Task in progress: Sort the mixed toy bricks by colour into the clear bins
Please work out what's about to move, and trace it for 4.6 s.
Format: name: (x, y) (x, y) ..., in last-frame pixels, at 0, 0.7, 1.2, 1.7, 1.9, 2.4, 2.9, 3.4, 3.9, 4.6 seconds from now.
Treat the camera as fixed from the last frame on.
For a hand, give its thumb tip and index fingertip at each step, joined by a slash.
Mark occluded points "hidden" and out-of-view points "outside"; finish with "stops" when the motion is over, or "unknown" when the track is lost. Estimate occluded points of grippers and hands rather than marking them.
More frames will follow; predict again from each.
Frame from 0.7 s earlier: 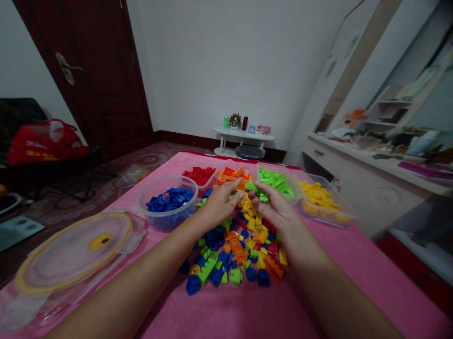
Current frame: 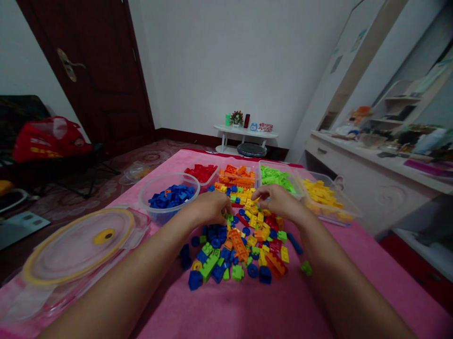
handful of green bricks: hidden (248, 196) (239, 195) (249, 194) (252, 200) (284, 170) hidden hidden hidden hidden
handful of yellow bricks: hidden hidden hidden hidden hidden hidden (245, 200) (244, 205) (244, 195) (254, 202)
left hand: (224, 223)/(233, 216) (234, 206)/(237, 199) (244, 203)/(249, 195) (248, 189)/(246, 184) (246, 192)/(250, 188) (236, 194)/(242, 189) (238, 214)/(242, 195) (238, 213)/(244, 209) (241, 199)/(241, 194) (245, 195)/(246, 189)
right hand: (259, 203)/(254, 199) (251, 194)/(247, 193) (243, 194)/(243, 192) (248, 185)/(246, 186) (245, 184)/(244, 187) (277, 161)/(279, 166) (242, 207)/(240, 190) (257, 212)/(245, 201) (254, 199)/(251, 196) (249, 191)/(247, 198)

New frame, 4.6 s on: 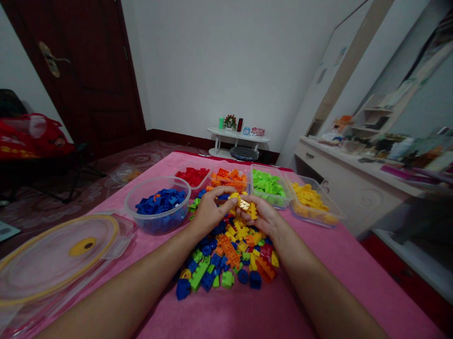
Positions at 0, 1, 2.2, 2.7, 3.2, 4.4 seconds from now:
handful of yellow bricks: hidden hidden (242, 218) (244, 217) (247, 199) (241, 208)
left hand: (236, 199)/(237, 193) (238, 210)/(243, 193) (232, 227)/(245, 222) (232, 226)/(242, 220) (232, 202)/(237, 196) (236, 196)/(242, 189)

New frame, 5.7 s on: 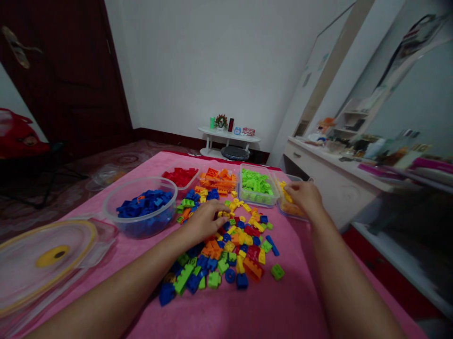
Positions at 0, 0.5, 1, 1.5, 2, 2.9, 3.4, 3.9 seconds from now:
handful of yellow bricks: hidden hidden hidden hidden (231, 210) (236, 200) (232, 200) (313, 180)
left hand: (225, 218)/(231, 212) (223, 218)/(229, 211) (218, 215)/(228, 210) (220, 215)/(222, 220) (221, 214)/(226, 208) (217, 194)/(216, 194) (225, 200)/(228, 195) (224, 213)/(226, 210)
right hand: (287, 188)/(285, 189) (256, 214)/(253, 212) (248, 210)/(248, 206) (250, 210)/(249, 206) (248, 212)/(246, 208) (239, 188)/(233, 194) (231, 189)/(228, 198) (303, 180)/(305, 184)

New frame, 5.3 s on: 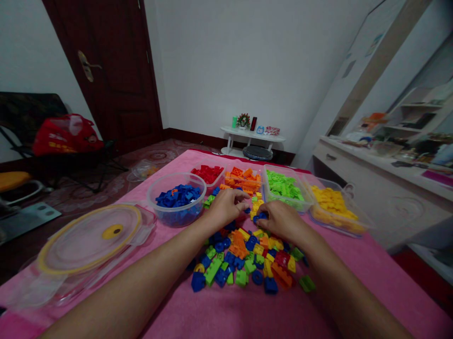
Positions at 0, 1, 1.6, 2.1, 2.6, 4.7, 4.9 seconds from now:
pile of mixed toy bricks: (245, 250) (245, 250) (245, 250) (245, 250) (245, 250) (249, 235) (253, 230)
handful of blue bricks: (259, 218) (227, 179) (171, 188) hidden hidden hidden hidden
left hand: (248, 206)/(250, 198) (235, 171)/(238, 173) (168, 188)/(175, 188) (172, 186)/(176, 186) (171, 189)/(175, 187) (184, 268)/(200, 247) (213, 254)/(218, 240)
right hand: (261, 220)/(259, 220) (263, 191)/(258, 191) (258, 196)/(255, 197) (258, 196)/(255, 197) (258, 198)/(254, 200) (194, 276)/(194, 235) (221, 246)/(219, 228)

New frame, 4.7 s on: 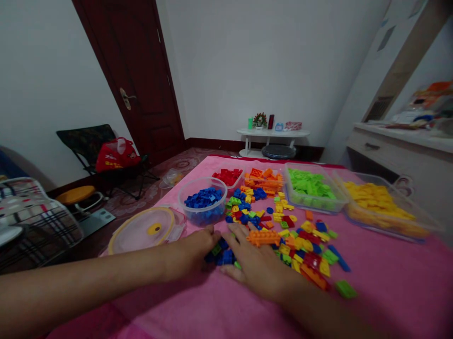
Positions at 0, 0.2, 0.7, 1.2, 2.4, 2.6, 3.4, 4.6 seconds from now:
pile of mixed toy bricks: (273, 235) (278, 231) (282, 233) (277, 229) (278, 227) (279, 229) (271, 226) (271, 226)
left hand: (213, 264)/(226, 247) (238, 253)/(242, 240) (243, 204)/(244, 203) (244, 207)/(245, 206) (311, 303)/(329, 270) (307, 287)/(319, 265) (260, 215)/(268, 218) (256, 242)/(271, 232)
right hand: (222, 271)/(219, 234) (246, 245)/(242, 228) (283, 213)/(279, 213) (257, 247)/(251, 233) (327, 187)/(338, 169) (325, 191)/(322, 186) (300, 225)/(289, 212) (305, 182)/(298, 180)

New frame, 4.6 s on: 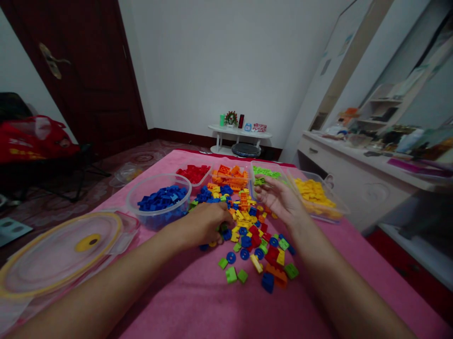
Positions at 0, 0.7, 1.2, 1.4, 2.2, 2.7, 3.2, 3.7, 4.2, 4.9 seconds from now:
pile of mixed toy bricks: (244, 231) (244, 231) (244, 231) (244, 231) (244, 231) (244, 231) (230, 223) stops
handful of green bricks: hidden hidden (220, 227) (223, 225) (235, 201) (266, 180) hidden hidden hidden hidden
small green bricks: hidden hidden hidden hidden hidden hidden hidden (269, 222) (247, 203) (254, 209)
small green bricks: (231, 273) (231, 273) (231, 273) (231, 273) (231, 273) (231, 273) (231, 273) (231, 273) (226, 260) (231, 262)
left hand: (220, 239)/(234, 228) (208, 228)/(212, 226) (211, 220)/(214, 222) (212, 219)/(214, 219) (239, 207)/(242, 192) (239, 211)/(245, 202) (262, 295)/(278, 274) (231, 226)/(227, 227) (231, 266)/(237, 248) (226, 257)/(230, 258)
right hand: (265, 179)/(260, 177) (241, 235)/(240, 238) (223, 239)/(225, 227) (227, 239)/(230, 232) unknown

